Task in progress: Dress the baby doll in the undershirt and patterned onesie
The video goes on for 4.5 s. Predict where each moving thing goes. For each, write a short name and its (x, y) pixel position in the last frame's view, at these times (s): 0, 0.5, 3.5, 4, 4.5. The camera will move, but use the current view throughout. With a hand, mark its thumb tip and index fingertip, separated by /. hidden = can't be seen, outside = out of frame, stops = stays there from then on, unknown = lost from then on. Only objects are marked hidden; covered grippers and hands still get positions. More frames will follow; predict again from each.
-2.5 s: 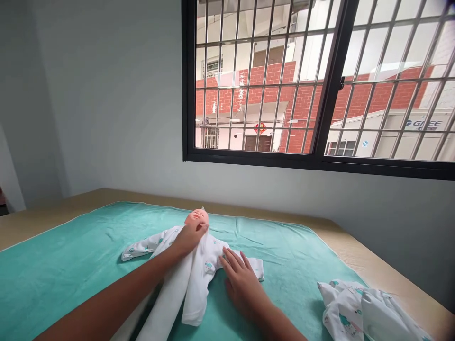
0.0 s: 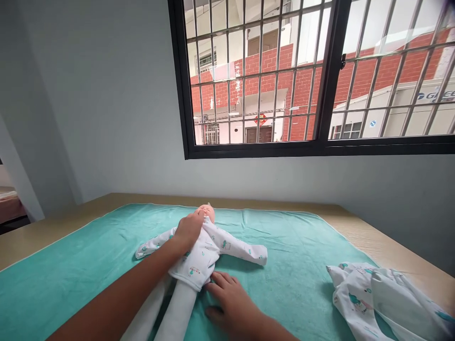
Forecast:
white patterned baby shirt: (199, 251) (198, 250) (164, 247) stops
white patterned baby pants: (385, 301) (385, 301) (143, 292) (171, 283) (177, 305)
left hand: (202, 219)/(203, 219) (188, 223)/(189, 225) unknown
right hand: (207, 318)/(199, 295) (204, 334)/(199, 329) (198, 264)/(197, 264) (243, 274)/(241, 274) (253, 278)/(260, 292)

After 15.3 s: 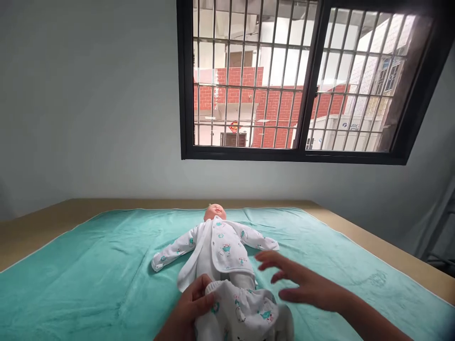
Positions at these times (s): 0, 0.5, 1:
white patterned baby pants: (243, 314) (230, 308) (226, 307)
left hand: (216, 292)/(208, 296) (217, 294)/(211, 297) (214, 289)/(216, 289)
right hand: (275, 299)/(255, 268) (222, 308)/(217, 300) (237, 309)/(217, 302)

